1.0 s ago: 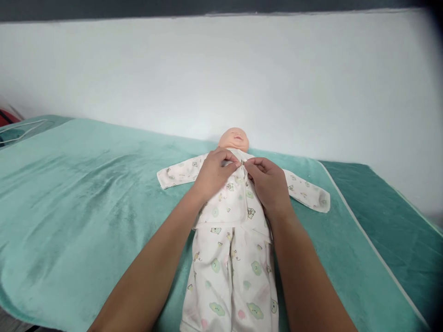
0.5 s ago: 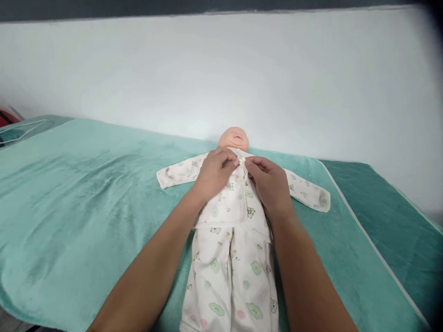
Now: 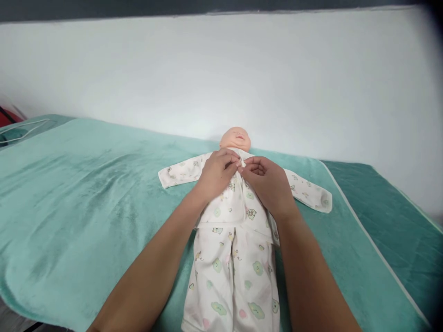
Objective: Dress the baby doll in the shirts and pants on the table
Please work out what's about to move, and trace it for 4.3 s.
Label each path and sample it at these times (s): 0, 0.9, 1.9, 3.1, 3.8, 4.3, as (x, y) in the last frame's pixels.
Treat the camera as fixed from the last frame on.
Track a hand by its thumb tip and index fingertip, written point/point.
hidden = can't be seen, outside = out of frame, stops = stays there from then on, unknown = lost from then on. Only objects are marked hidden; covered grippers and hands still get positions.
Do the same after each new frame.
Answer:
left hand: (238, 162)/(241, 172) (233, 170)/(241, 169) (243, 183)/(244, 188) (244, 185)/(242, 194) (232, 188)/(238, 196) (231, 187)/(236, 197)
right hand: (240, 168)/(243, 165) (245, 190)/(254, 191) (248, 179)/(253, 191) (241, 172)/(247, 186) stops

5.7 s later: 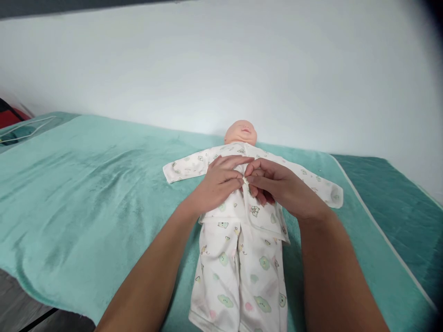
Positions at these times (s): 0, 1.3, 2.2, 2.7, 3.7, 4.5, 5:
white patterned button-up baby shirt: (243, 192) (245, 189) (241, 184) (241, 184) (240, 180) (242, 183) (240, 186)
left hand: (240, 178)/(245, 193) (256, 204)/(241, 210) (238, 197)/(228, 215) (235, 183)/(226, 197) (172, 175)/(164, 161) (160, 162)/(156, 148) (173, 206)/(177, 193)
right hand: (247, 176)/(249, 179) (256, 164)/(256, 165) (256, 161)/(255, 155) (257, 161)/(256, 155) (330, 195)/(335, 193) (327, 194)/(329, 186) outside/(264, 323)

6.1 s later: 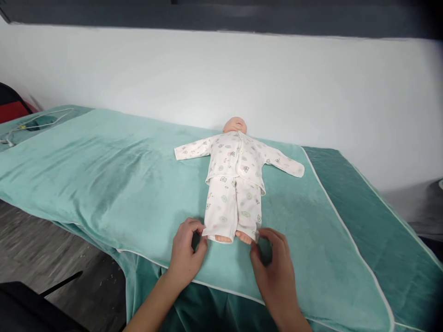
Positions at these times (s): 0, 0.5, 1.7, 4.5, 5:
left hand: (204, 235)/(205, 232) (230, 237)/(239, 227) (211, 152)/(216, 153) unknown
right hand: (254, 244)/(254, 231) (260, 242)/(259, 243) unknown

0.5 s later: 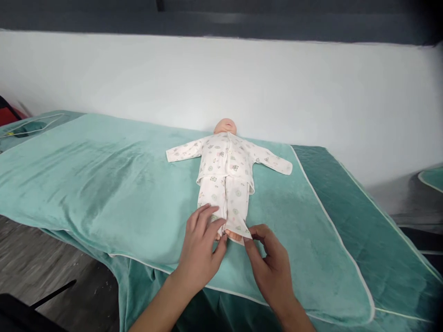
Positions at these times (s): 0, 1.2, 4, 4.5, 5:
left hand: (220, 235)/(227, 224) (202, 153)/(207, 154) unknown

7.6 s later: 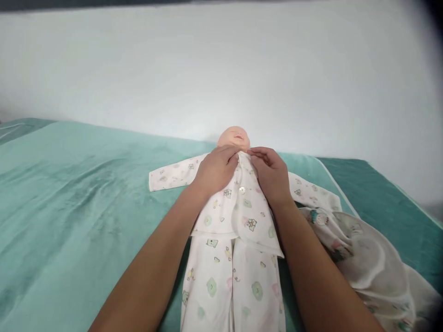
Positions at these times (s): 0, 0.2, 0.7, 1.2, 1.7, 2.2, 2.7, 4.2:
left hand: (236, 155)/(248, 152) (236, 156)/(247, 154) (236, 156)/(246, 153) (235, 157)/(248, 153) (235, 157)/(250, 157) (231, 168)/(239, 165) (230, 177)/(240, 167) (230, 180)/(243, 168)
right hand: (252, 157)/(250, 151) (250, 159)/(244, 156) (250, 159)/(243, 155) (248, 159)/(243, 150) (252, 161)/(247, 152) (255, 174)/(245, 169) (255, 178)/(248, 169) (250, 178)/(243, 169)

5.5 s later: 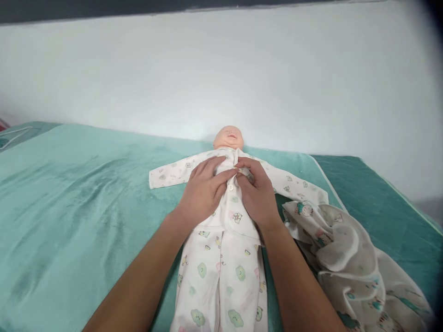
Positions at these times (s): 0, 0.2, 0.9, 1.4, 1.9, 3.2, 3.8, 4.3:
white patterned button-up baby shirt: (228, 195) (228, 195) (228, 194) (230, 193) (229, 196) (234, 194) (228, 187) (224, 185)
left hand: (222, 181)/(237, 170) (222, 179)/(236, 170) (223, 176)/(234, 165) (225, 180)/(236, 176) (232, 187)/(233, 189) (225, 180)/(213, 186) (188, 164)/(183, 163) (180, 159)/(177, 157)
right hand: (242, 175)/(236, 167) (241, 174)/(236, 168) (237, 172)/(239, 173) (244, 171)/(242, 164) (236, 168)/(235, 185) (264, 163)/(256, 164) (262, 169)/(267, 164) (249, 168)/(250, 160)

